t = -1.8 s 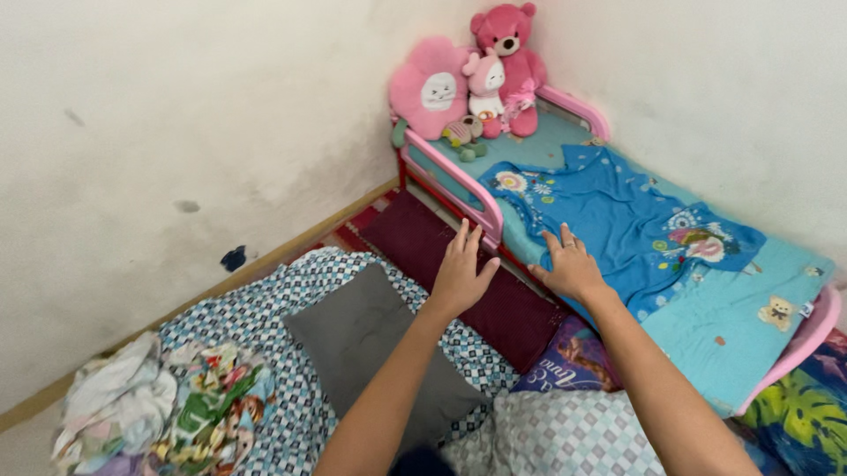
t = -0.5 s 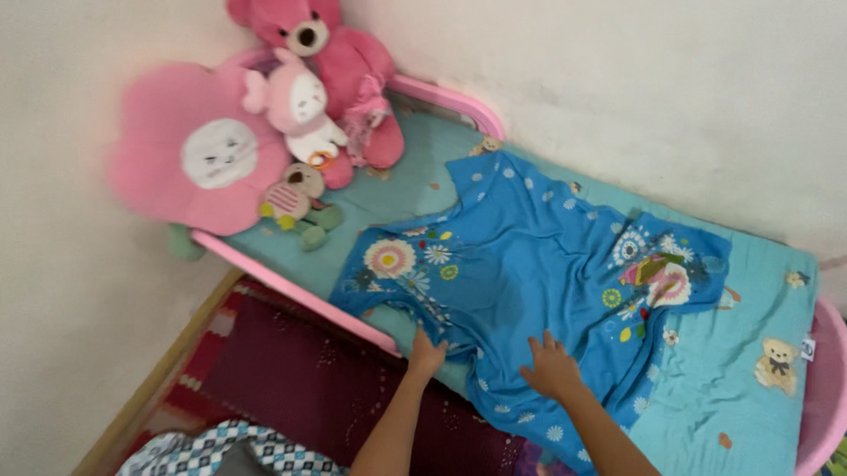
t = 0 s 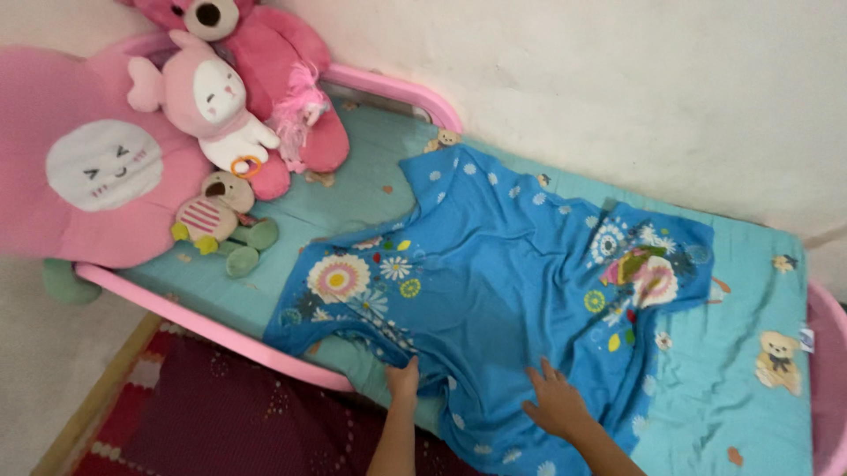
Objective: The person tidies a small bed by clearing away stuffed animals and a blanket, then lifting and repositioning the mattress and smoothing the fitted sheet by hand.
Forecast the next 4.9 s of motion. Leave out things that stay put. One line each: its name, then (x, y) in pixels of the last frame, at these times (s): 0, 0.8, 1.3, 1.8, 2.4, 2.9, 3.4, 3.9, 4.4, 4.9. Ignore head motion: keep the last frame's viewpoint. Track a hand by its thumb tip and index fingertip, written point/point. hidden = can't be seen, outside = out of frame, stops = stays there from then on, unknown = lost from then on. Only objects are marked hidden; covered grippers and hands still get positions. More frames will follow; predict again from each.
blue floral blanket: (500, 294) (560, 337) hidden hidden hidden hidden hidden hidden hidden hidden
left hand: (416, 354)/(396, 354) (298, 339)/(314, 317) unknown
right hand: (525, 405)/(528, 368) (499, 375)/(504, 337) unknown

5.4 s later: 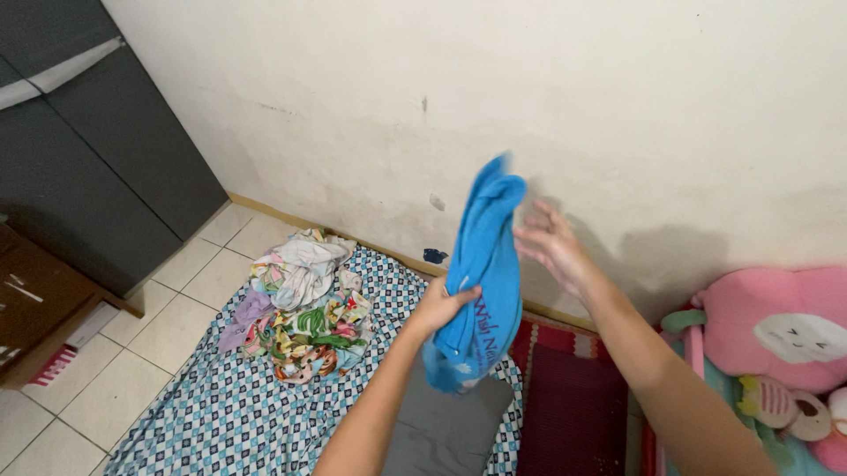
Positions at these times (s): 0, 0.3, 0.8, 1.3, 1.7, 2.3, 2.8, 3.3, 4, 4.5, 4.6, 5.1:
blue floral blanket: (482, 278) (479, 335) (488, 322) (481, 322) (524, 326) (548, 317) (526, 299) (507, 300) (382, 302) (354, 322) stops
left hand: (479, 290)/(480, 284) (473, 265)/(479, 273) (463, 278)/(460, 269) (528, 253)/(511, 252) (518, 231)/(509, 221) (500, 207)/(508, 202) (458, 283)/(454, 275) (458, 213)/(464, 218) (350, 227)/(318, 208) (405, 266)/(368, 245) (441, 284)/(412, 260) (608, 343)/(593, 315)
right hand: (518, 227)/(535, 201) (497, 283)/(488, 275) (539, 256)/(536, 249) (520, 291)/(523, 254) (541, 213)/(551, 214) (576, 269)/(569, 241) (621, 201)/(600, 204) (585, 216)/(568, 222) (468, 274)/(456, 288) (480, 307)/(481, 309) (494, 310)/(495, 313) (653, 366)/(649, 366)

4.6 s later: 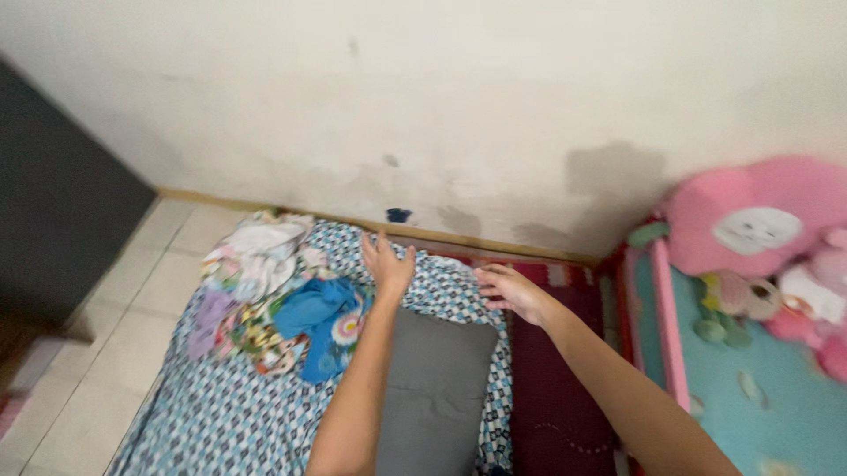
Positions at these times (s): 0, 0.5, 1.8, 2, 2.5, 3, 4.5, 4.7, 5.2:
pink flower plush pillow: (750, 225) (750, 225) (763, 239) (746, 239) (736, 258) (753, 246) (437, 299) stops
left hand: (413, 250)/(377, 230) (589, 281)/(570, 257) (802, 225)/(790, 181) (798, 217)/(791, 170) (805, 225)/(791, 205) outside/(821, 156) (533, 254)/(523, 243) (576, 259)/(566, 246) (693, 291)/(686, 280)
right hand: (476, 270)/(476, 272) (634, 297)/(628, 296) (841, 307)/(840, 307) outside (820, 296)/(816, 296) (803, 295)/(784, 309) (539, 284)/(553, 269) (591, 295)/(603, 282) (699, 346)/(725, 338)

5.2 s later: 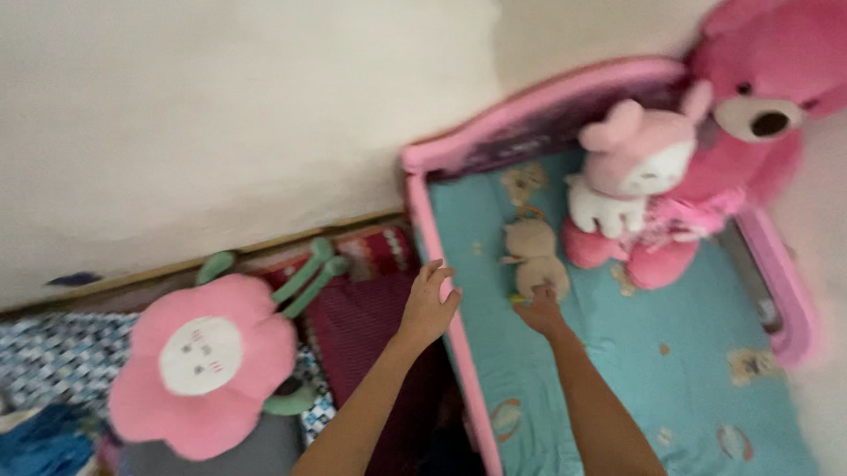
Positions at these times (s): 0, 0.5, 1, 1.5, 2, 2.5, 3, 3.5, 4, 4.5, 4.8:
small beige plush with striped belly: (535, 259) (538, 255) (532, 251) (329, 316) (223, 370) (233, 344) stops
pink and white bunny plush: (631, 168) (631, 168) (631, 168) (631, 168) (631, 168) (631, 168) (631, 168) (619, 179) (612, 181) (566, 186) (481, 221)
left hand: (458, 292)/(452, 271) (501, 275)/(496, 261) (473, 287)/(456, 268) (318, 336)/(309, 327) (160, 431)/(154, 426) (200, 401)/(187, 390) (390, 316)/(376, 295) (505, 256)/(489, 237) (528, 211)/(520, 194) (540, 215)/(505, 176) (500, 204)/(466, 177)
right hand: (510, 303)/(534, 278) (506, 305)/(550, 278) (543, 283)/(553, 275) (365, 333)/(381, 310) (222, 393)/(250, 362) (247, 387)/(272, 345) (451, 305)/(466, 277) (579, 208)/(612, 179) (571, 166)/(609, 127) (557, 168)/(579, 170) (478, 164)/(494, 150)

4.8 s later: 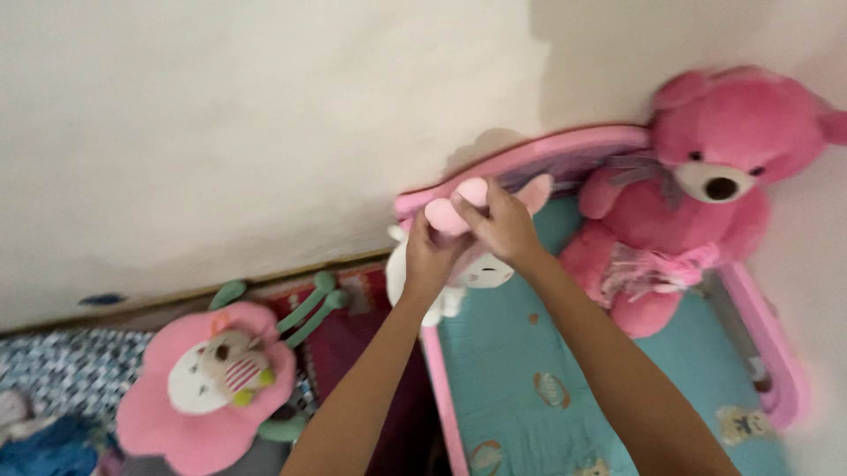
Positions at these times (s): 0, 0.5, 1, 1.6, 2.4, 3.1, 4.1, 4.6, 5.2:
pink and white bunny plush: (461, 249) (264, 316) (157, 397) (144, 394) stops
small pink-haired doll: (658, 270) (658, 270) (658, 270) (658, 270) (658, 270) (633, 283) (630, 280) (618, 288) (626, 285)
left hand: (475, 234)/(447, 210) (221, 317)/(208, 313) (90, 435)/(79, 443) (143, 422)/(125, 420) (421, 281)/(403, 257) (559, 292)/(550, 267) (596, 282)/(595, 259) (592, 288)/(588, 268) (605, 297)/(590, 299)
right hand: (455, 199)/(471, 188) (262, 311)/(268, 266) (209, 420)/(236, 367) (220, 432)/(224, 390) (474, 296)/(491, 264) (611, 308)/(649, 288) (634, 303)/(639, 286) (618, 315)/(643, 303) (611, 317)/(641, 307)

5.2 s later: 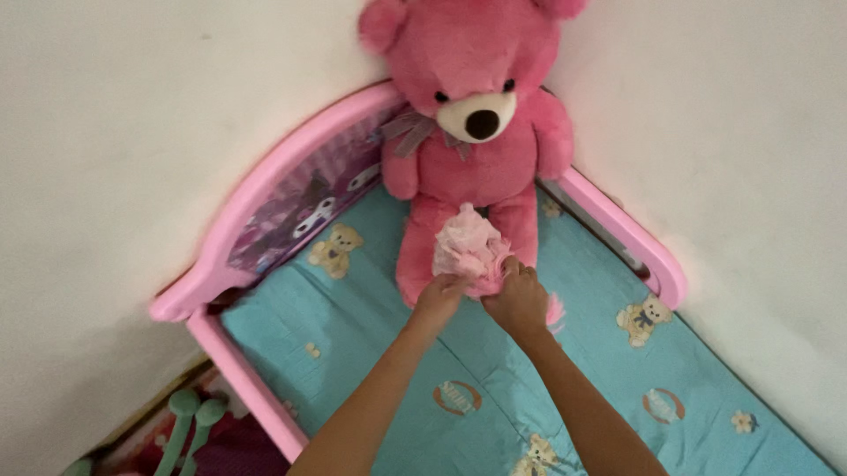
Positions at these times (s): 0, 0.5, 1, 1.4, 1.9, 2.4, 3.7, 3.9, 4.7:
small pink-haired doll: (479, 258) (282, 397) outside outside outside outside hidden hidden hidden
large pink teddy bear: (474, 145) (474, 145) (474, 145) (474, 145) (474, 145) (474, 145) (474, 145) (489, 161) (476, 176)
left hand: (469, 278)/(464, 281) (252, 350)/(281, 326) outside outside outside outside (394, 240)/(378, 209) (390, 233)/(376, 204) (370, 250)/(334, 210)
right hand: (486, 294)/(506, 269) (351, 401)/(335, 372) outside outside outside outside (497, 144)/(527, 141) (499, 119)/(502, 134) (474, 170)/(502, 160)

